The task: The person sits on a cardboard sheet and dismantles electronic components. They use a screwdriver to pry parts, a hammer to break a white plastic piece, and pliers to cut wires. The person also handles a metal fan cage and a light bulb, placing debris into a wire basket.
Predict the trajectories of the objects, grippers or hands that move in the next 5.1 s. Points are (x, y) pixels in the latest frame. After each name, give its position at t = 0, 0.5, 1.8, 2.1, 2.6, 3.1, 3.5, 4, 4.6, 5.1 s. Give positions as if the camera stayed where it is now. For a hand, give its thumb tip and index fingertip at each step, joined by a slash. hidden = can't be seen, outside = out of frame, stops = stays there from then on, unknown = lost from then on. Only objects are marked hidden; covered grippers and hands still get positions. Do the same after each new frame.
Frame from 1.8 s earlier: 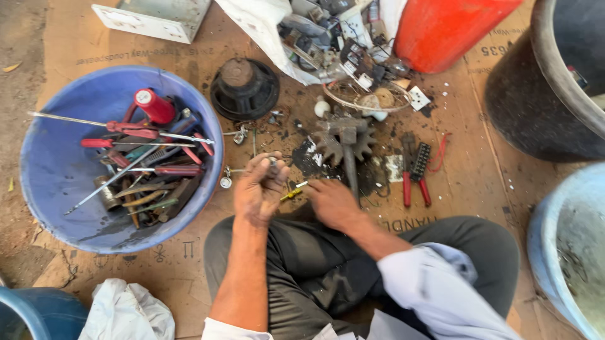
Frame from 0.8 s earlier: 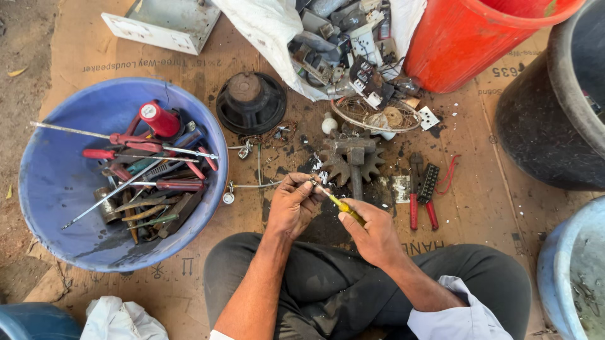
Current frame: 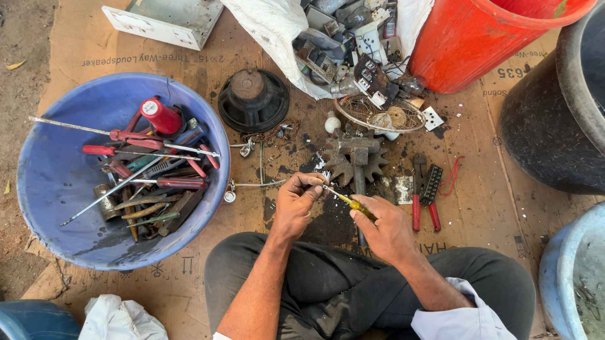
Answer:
yellow-handled screwdriver: (353, 204) (349, 205) (349, 199) (351, 202) (351, 202) (351, 202) (351, 203) (350, 204) (338, 213) (357, 213)
left hand: (319, 187)/(319, 184) (320, 187)/(319, 183) (319, 185)/(321, 182) (321, 187)/(322, 183) (320, 187)/(322, 182) (321, 186)/(322, 182) (321, 187)/(323, 183) (319, 185)/(321, 183) (313, 180)/(314, 176) (342, 198)/(344, 194)
right hand: (354, 214)/(355, 198) (349, 215)/(349, 201) (351, 208)/(355, 194) (351, 209)/(355, 198) (348, 209)/(354, 201) (351, 210)/(359, 198) (348, 212)/(360, 193) (352, 211)/(356, 202) (336, 220)/(341, 210) (351, 198)/(345, 204)

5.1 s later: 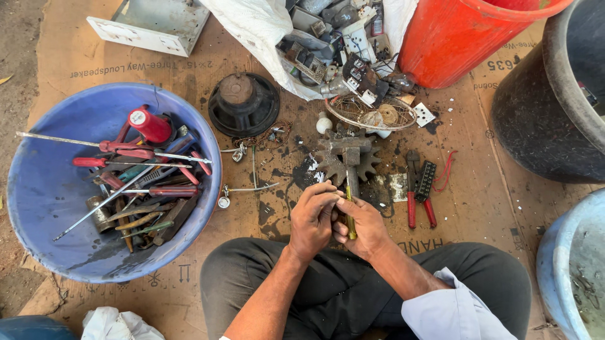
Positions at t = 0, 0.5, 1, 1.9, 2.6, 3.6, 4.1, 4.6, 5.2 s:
yellow-handled screwdriver: (350, 213) (348, 204) (423, 187) (364, 202) (359, 195) (356, 195) (359, 196) (350, 195) (342, 188)
small white plastic and metal switch part: (315, 188) (326, 190) (308, 180) (330, 187) (335, 189) (337, 192) (339, 193) (252, 120) (240, 105)
left hand: (333, 200)/(334, 196) (320, 190)/(320, 186) (301, 177)/(306, 175) (322, 189)/(329, 181) (331, 194)/(336, 182) (328, 190)/(340, 186) (331, 193)/(337, 185) (250, 121)/(251, 118) (238, 109)/(242, 109)
right hand: (343, 199)/(337, 205) (334, 206)/(331, 203) (405, 184)/(402, 180) (350, 207)/(352, 200) (344, 197)/(347, 186) (342, 199)/(345, 195) (345, 198)/(347, 196) (341, 204)/(343, 196) (336, 204)/(337, 199)

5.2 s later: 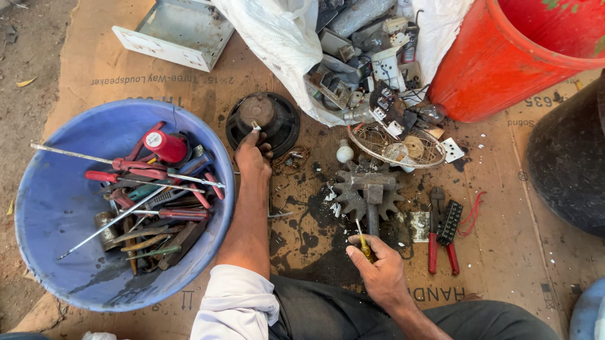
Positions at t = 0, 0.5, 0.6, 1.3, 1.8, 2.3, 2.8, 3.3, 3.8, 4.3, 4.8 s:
yellow-handled screwdriver: (364, 246) (379, 245) (390, 251) (382, 288) (348, 288) (358, 268) stops
metal hammer: (372, 208) (372, 208) (372, 208) (372, 208) (372, 208) (372, 219) (377, 222) (365, 219) (371, 215) (377, 217) (380, 217)
small white plastic and metal switch part: (256, 127) (327, 187) (334, 210) (349, 236) (314, 216) (335, 207) (340, 200) stops
left hand: (254, 132)/(258, 131) (327, 189)/(324, 189) (333, 211)/(330, 209) (347, 239)/(352, 245) (312, 221)/(312, 220) (339, 208)/(336, 207) (337, 203)/(333, 204) (339, 205)/(336, 207) (338, 204)/(337, 206) (339, 204)/(339, 207) (339, 202)/(335, 202)
right hand: (352, 250)/(352, 242) (366, 240)/(359, 232) (367, 240)/(364, 232) (359, 254)/(361, 243) (344, 273)/(344, 255) (371, 232)/(371, 231) (375, 249)/(386, 225) (369, 247)/(381, 224) (372, 245)/(388, 226) stops

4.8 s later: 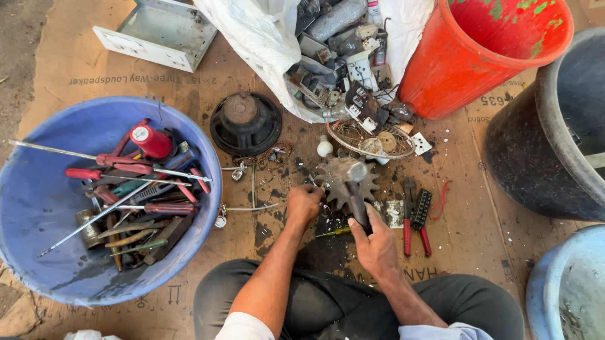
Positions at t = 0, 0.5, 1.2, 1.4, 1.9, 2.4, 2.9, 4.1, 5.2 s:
metal hammer: (356, 195) (356, 203) (362, 204) (362, 204) (359, 204) (348, 202) (361, 199) (360, 211) (346, 203)
small white plastic and metal switch part: (320, 189) (332, 196) (351, 208) (341, 201) (325, 190) (324, 191) (324, 190) hidden hidden
left hand: (320, 187)/(317, 187) (319, 188)/(319, 186) (349, 208)/(347, 208) (337, 200)/(336, 200) (325, 193)/(321, 194) (323, 194)/(322, 195) (325, 191)/(319, 194) (290, 173)/(290, 180) (296, 175)/(297, 178)
right hand: (351, 220)/(364, 201) (351, 225)/(355, 216) (356, 211)/(356, 202) (361, 213)/(368, 200) (351, 212)/(353, 214) (350, 226)/(363, 206) (357, 221)/(372, 201) (354, 225)/(370, 204) (354, 229)/(363, 207)

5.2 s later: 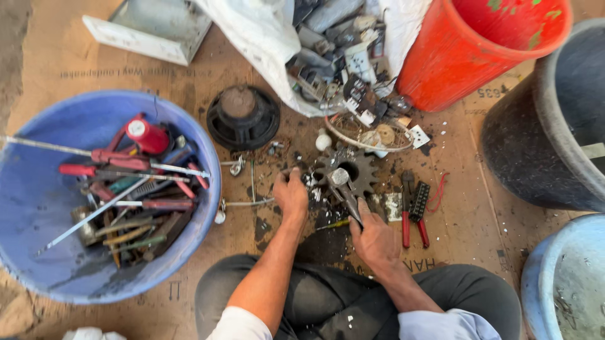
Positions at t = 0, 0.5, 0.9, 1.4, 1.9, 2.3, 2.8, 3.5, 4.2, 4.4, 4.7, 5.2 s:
metal hammer: (348, 198) (370, 206) (365, 204) (371, 195) (371, 195) (371, 195) (371, 195) (371, 195) (375, 195) (373, 190) (359, 188) (376, 181)
left hand: (295, 170)/(296, 173) (324, 187)/(329, 178) (311, 172)/(313, 171) (305, 171)/(310, 165) (312, 169)/(312, 164) (321, 177)/(320, 173) (342, 189)/(341, 184) (347, 194)/(349, 195) (327, 185)/(324, 177) (324, 182)/(324, 179) (325, 183)/(323, 179) (325, 188)/(327, 179)
right hand: (354, 223)/(363, 202) (357, 218)/(361, 212) (351, 217)/(356, 213) (337, 185)/(343, 184) (420, 227)/(417, 217) (507, 248)/(512, 241) (352, 196)/(347, 195) (351, 196)/(349, 198) (355, 209)/(360, 203) (354, 216)/(366, 197) (352, 217)/(363, 192) (360, 207)/(375, 186)

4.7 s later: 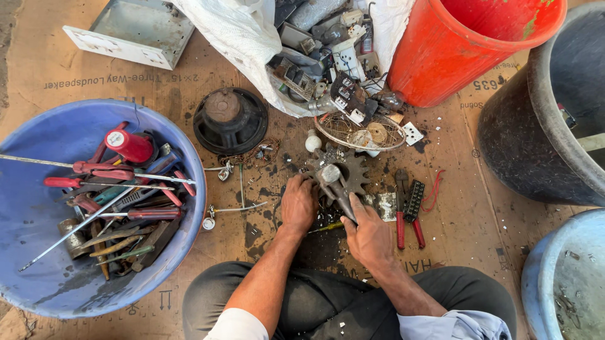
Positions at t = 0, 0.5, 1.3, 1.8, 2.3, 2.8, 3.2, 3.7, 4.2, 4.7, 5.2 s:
metal hammer: (340, 195) (357, 188) (343, 195) (345, 194) (342, 195) (346, 194) (344, 195) (340, 193) (340, 196) (342, 194) (346, 195)
right hand: (343, 221)/(354, 195) (351, 210)/(365, 188) (341, 220)/(353, 198) (342, 219)/(355, 195) (341, 219)/(354, 195) (343, 215)/(356, 191) (343, 219)/(356, 195) (341, 218)/(352, 195) (340, 220)/(352, 197) (340, 215)/(353, 193) (341, 215)/(356, 192)

